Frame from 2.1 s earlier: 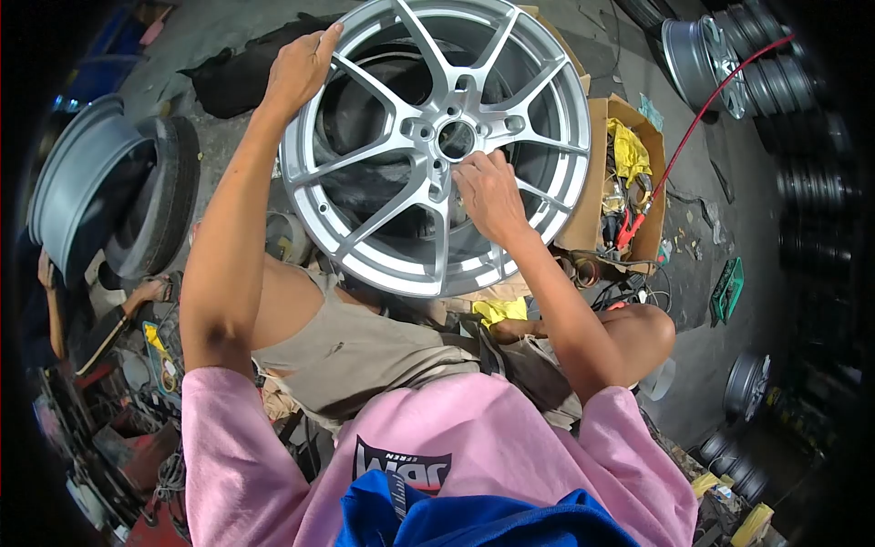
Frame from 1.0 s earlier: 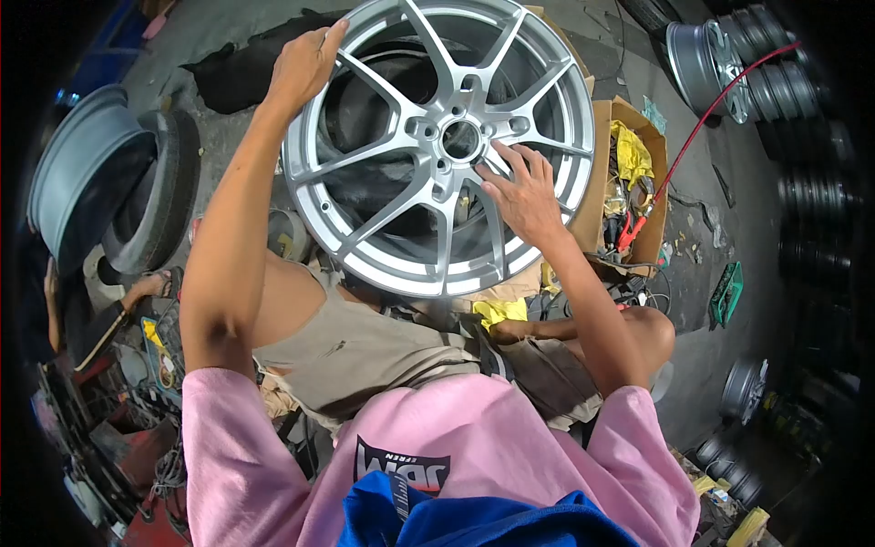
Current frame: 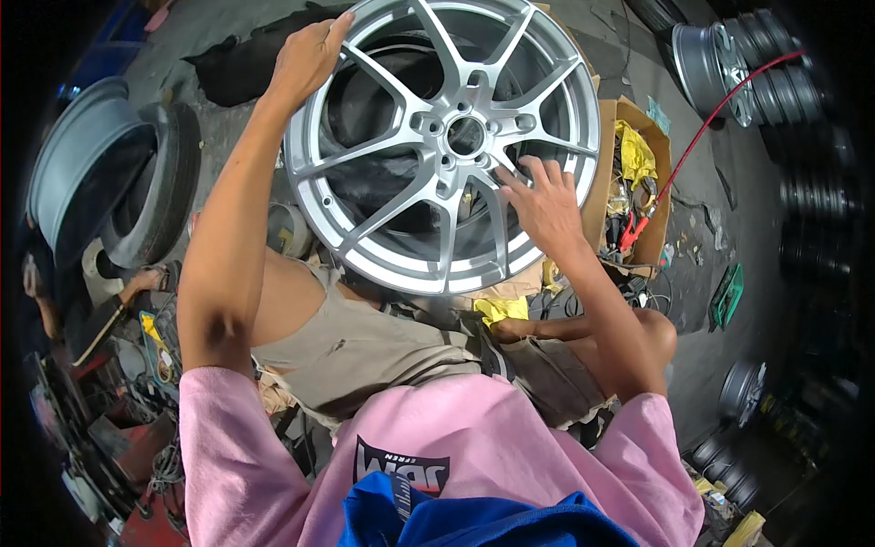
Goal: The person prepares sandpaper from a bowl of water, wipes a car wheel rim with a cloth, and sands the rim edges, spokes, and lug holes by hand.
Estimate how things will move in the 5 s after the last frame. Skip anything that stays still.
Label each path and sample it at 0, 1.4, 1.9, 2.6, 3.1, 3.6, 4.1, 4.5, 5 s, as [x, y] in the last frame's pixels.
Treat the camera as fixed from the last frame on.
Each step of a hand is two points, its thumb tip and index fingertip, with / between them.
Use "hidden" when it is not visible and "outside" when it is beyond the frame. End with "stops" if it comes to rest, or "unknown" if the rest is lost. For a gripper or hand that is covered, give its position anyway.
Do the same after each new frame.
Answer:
right hand: [507, 189]/[502, 168] [527, 203]/[512, 184] [526, 199]/[509, 182] [519, 195]/[517, 192] [517, 194]/[508, 188] [531, 186]/[516, 167] [514, 192]/[502, 163] [515, 190]/[499, 160] [500, 182]/[489, 175]

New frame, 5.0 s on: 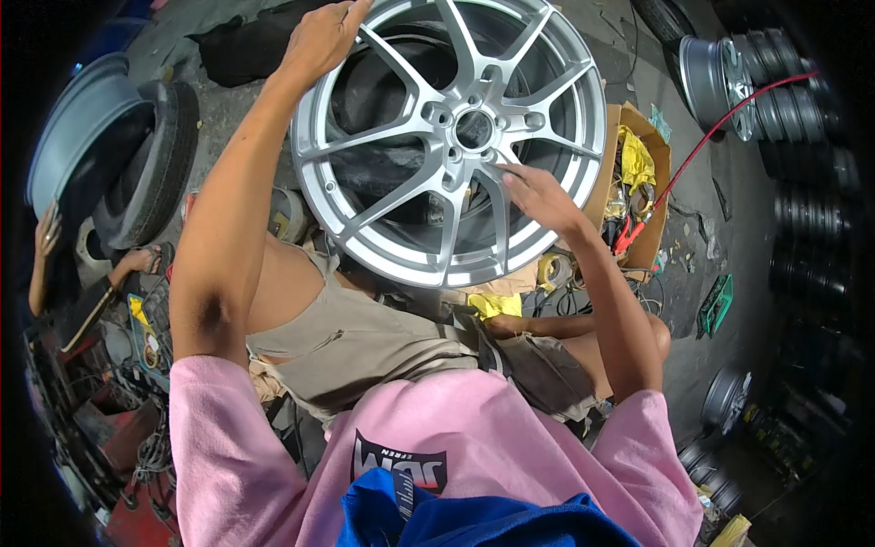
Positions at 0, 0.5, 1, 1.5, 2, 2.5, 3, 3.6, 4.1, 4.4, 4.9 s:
silver split-spoke wheel rim: [462, 133] [462, 132] [469, 133] [469, 132] [481, 148] stops
small folded gray sandpaper: [506, 168] [520, 183] [569, 194] [544, 176] [522, 184] [493, 194] [488, 198] [482, 203] [481, 206] [487, 217] [478, 205]
left hand: [363, 2]/[348, 20] [363, 2]/[347, 22] [319, 54]/[299, 76] [318, 169]/[312, 192] [370, 18]/[355, 25] [442, 97]/[421, 96] [447, 125]/[423, 122] [445, 123]/[428, 116] [440, 124]/[428, 114] [442, 121]/[430, 112] [446, 120]/[433, 112]
right hand: [506, 178]/[495, 170] [526, 187]/[514, 183] [565, 193]/[564, 183] [549, 169]/[540, 182] [500, 221]/[482, 225] [497, 203]/[494, 189] [498, 200]/[498, 199] [492, 211]/[493, 209] [491, 217]/[483, 210] [484, 221]/[481, 213] [482, 211]/[481, 214]

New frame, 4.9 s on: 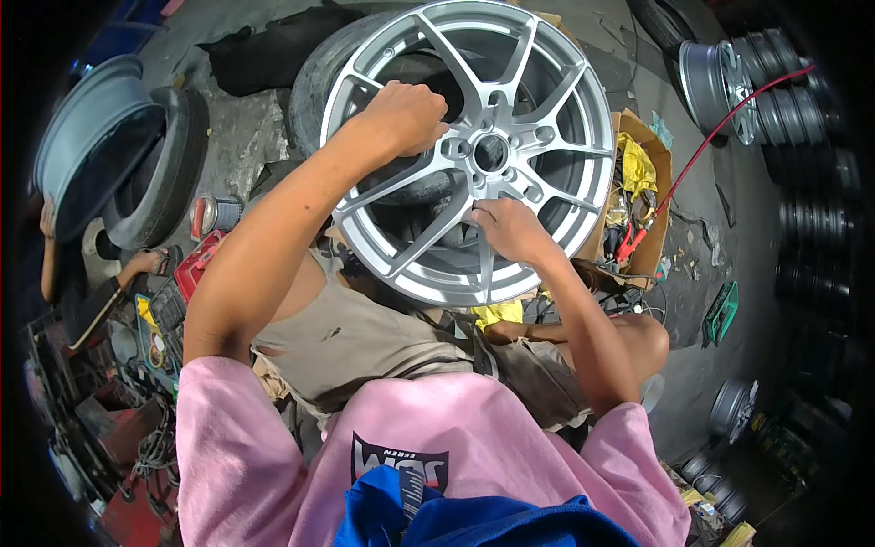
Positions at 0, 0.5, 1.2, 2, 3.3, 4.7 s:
small folded gray sandpaper: [474, 211] [481, 214] [483, 218] [487, 209] [481, 209] [492, 193]
left hand: [442, 128]/[429, 120] [442, 131]/[431, 122] [456, 141]/[434, 132] [459, 145]/[440, 133] [460, 192]/[461, 188] [465, 239]/[464, 237]
right hand: [478, 216]/[478, 219] [488, 216]/[483, 218] [482, 222]/[476, 219] [484, 209]/[480, 230] [490, 221]/[498, 228] [505, 199]/[502, 193]

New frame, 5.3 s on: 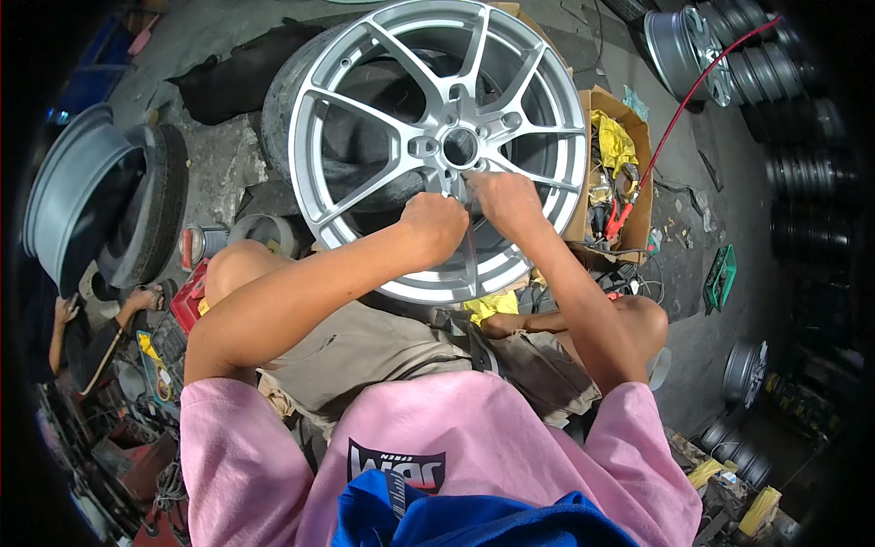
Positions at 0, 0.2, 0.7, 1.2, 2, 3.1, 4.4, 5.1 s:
silver split-spoke wheel rim: [450, 148] [449, 149] [449, 149] [449, 149] [442, 149] [450, 148] [422, 133] [418, 134]
small folded gray sandpaper: [468, 182] [461, 184] [476, 180] [468, 196] [486, 187] [532, 221] [466, 186] [455, 182]
left hand: [442, 233]/[442, 229] [440, 233]/[442, 228] [438, 228]/[440, 220] [401, 128]/[411, 112] [377, 118]/[385, 107] [321, 108]/[289, 109] [314, 54]/[287, 49] [309, 42]/[293, 52]
right hand: [480, 188]/[474, 179] [478, 190]/[471, 181] [483, 187]/[481, 182] [474, 203]/[472, 191] [494, 197]/[488, 181] [533, 215]/[531, 214] [473, 201]/[467, 189] [475, 196]/[461, 168]

